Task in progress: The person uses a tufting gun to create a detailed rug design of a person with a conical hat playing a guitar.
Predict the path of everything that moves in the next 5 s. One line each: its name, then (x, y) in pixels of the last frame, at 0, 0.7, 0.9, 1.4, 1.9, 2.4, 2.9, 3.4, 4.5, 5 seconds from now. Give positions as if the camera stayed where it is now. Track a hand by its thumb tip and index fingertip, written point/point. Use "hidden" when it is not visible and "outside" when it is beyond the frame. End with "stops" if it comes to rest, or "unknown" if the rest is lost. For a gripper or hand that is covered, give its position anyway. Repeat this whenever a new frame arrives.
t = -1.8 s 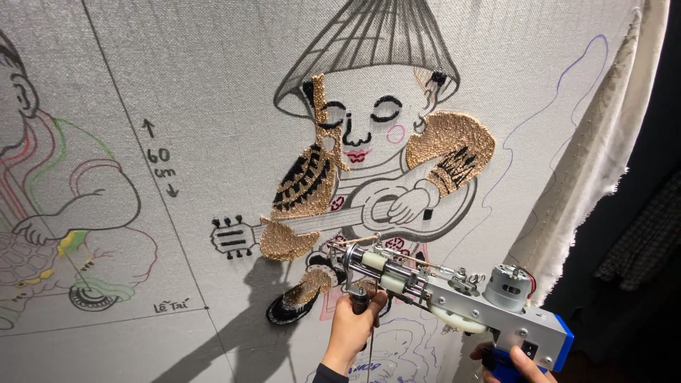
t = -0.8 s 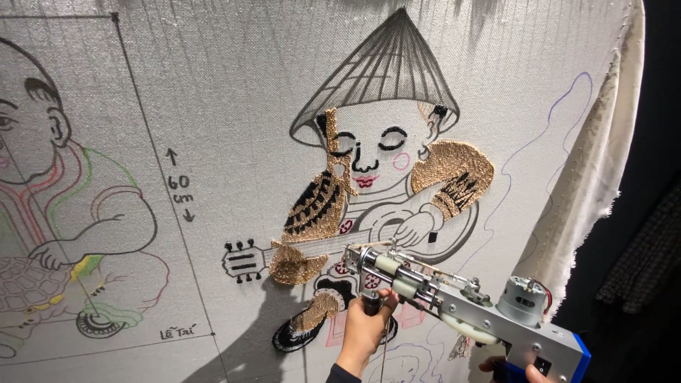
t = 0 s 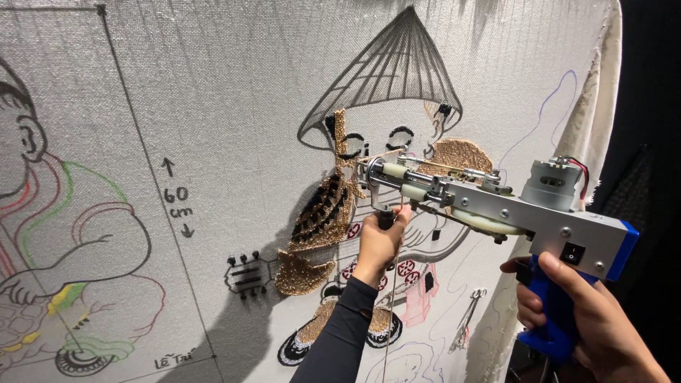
silver and blue tufting gun: (505, 213) (513, 200) (512, 199) (512, 198) (482, 194) (453, 215) (457, 219) (457, 211) (444, 218) (474, 218)
left hand: (406, 215)/(405, 217) (414, 203)/(414, 206) (414, 203)/(414, 208) (415, 202)/(416, 207) (398, 196)/(391, 207) (365, 202)/(356, 211) (356, 208)/(343, 214) (356, 203)/(343, 206) (361, 202)/(351, 212) (395, 209)/(402, 209)
right hand: (543, 253)/(516, 271) (551, 242)/(517, 262) (551, 241)/(517, 261) (545, 240)/(520, 259) (497, 234)/(477, 250) (441, 263)/(432, 269) (446, 260)/(428, 271) (446, 251)/(428, 261) (429, 267)/(419, 269) (481, 279)/(474, 272)

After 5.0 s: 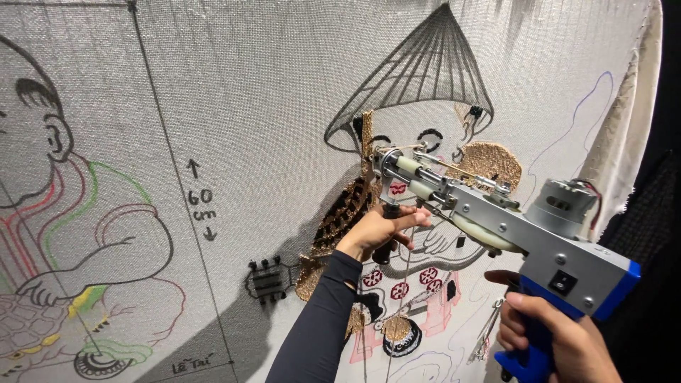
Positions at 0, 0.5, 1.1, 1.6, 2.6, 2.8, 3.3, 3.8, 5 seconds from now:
silver and blue tufting gun: (507, 229) (536, 234) (534, 232) (520, 228) (504, 209) (503, 209) (505, 208) (474, 203) (495, 203)
left hand: (420, 215)/(427, 214) (431, 216)/(426, 217) (354, 152)/(349, 151) (368, 178)/(358, 186) (415, 207)/(410, 212) (414, 207)/(409, 211) (415, 208)/(411, 212) (400, 193)/(395, 196) (410, 196)/(412, 198)
right hand: (513, 295)/(503, 286) (554, 312)/(529, 292) (544, 311)/(524, 289) (533, 306)/(510, 283) (519, 281)/(502, 275) (518, 282)/(504, 280) (518, 279)/(504, 275) (475, 262)/(472, 268) (505, 272)/(488, 261)

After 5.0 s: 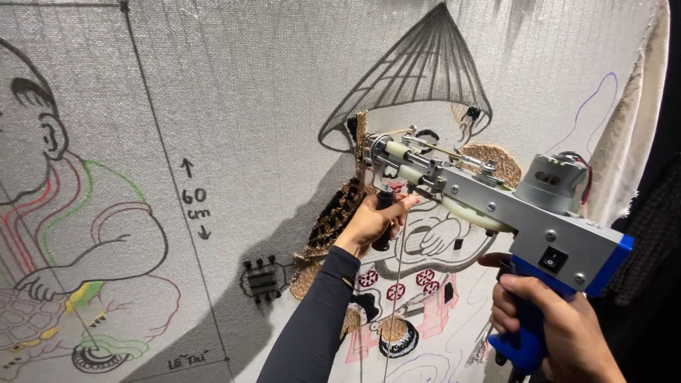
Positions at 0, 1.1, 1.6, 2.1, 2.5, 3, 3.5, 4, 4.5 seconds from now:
silver and blue tufting gun: (498, 209) (526, 222) (509, 220) (522, 222) (514, 223) (500, 218) (492, 212) (473, 208) (461, 206)
left hand: (412, 202)/(414, 203) (357, 153)/(354, 152) (371, 182)/(365, 188) (357, 154)/(354, 153) (360, 152)/(355, 148) (347, 180)/(349, 196) (384, 207)/(383, 209) (369, 198)/(379, 219) (363, 194)/(367, 216)
right hand: (508, 279)/(491, 267) (541, 294)/(521, 279) (526, 292)/(503, 275) (538, 294)/(516, 280) (529, 294)/(508, 279) (515, 289)/(495, 273) (508, 282)/(487, 266) (478, 272)/(461, 259) (461, 267)/(451, 266)

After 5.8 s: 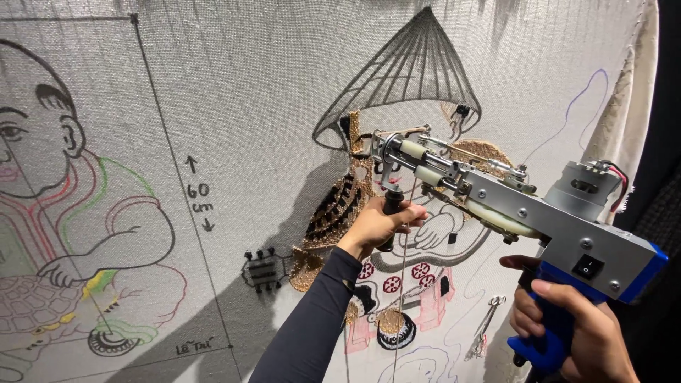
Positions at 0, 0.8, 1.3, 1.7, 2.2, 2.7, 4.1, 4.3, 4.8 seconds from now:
silver and blue tufting gun: (524, 213) (521, 216) (504, 220) (505, 220) (502, 217) (501, 212) (486, 209) (479, 209) (476, 215)
left hand: (417, 208)/(422, 211) (353, 147)/(350, 147) (358, 153)/(352, 147) (348, 166)/(348, 179) (386, 211)/(378, 212) (405, 216)/(404, 220) (390, 207)/(392, 218) (386, 205)/(384, 209) (382, 205)/(382, 213)
right hand: (540, 283)/(510, 267) (534, 283)/(504, 265) (518, 285)/(493, 272) (519, 286)/(491, 271) (517, 281)/(489, 266) (516, 277)/(491, 264) (495, 269)/(477, 259) (484, 268)/(467, 255) (475, 274)/(465, 273)

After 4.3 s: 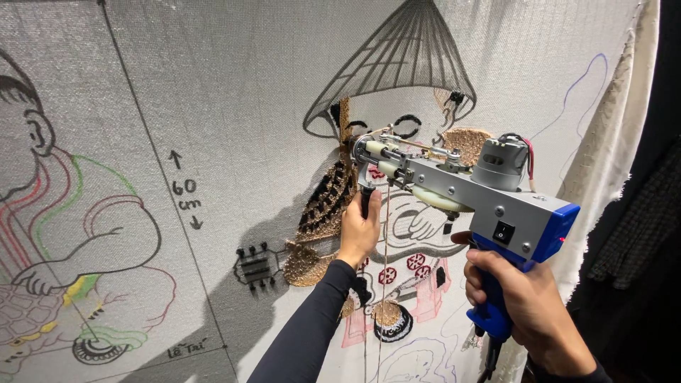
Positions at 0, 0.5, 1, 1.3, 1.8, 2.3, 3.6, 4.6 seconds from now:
silver and blue tufting gun: (468, 196) (465, 201) (470, 199) (465, 198) (478, 195) (508, 200) (512, 207) (509, 210)
left hand: (376, 195)/(376, 199) (373, 194)/(374, 203) (377, 190)/(363, 179) (375, 186)/(366, 180) (382, 184)/(379, 191) (408, 203)/(411, 208) (341, 158)/(343, 159) (410, 223)/(404, 226)
right hand: (473, 252)/(457, 241) (464, 259)/(455, 258) (469, 257)/(456, 255) (468, 257)/(459, 256) (479, 258)/(462, 252) (526, 274)/(499, 258) (533, 282)/(509, 269) (525, 282)/(502, 267)

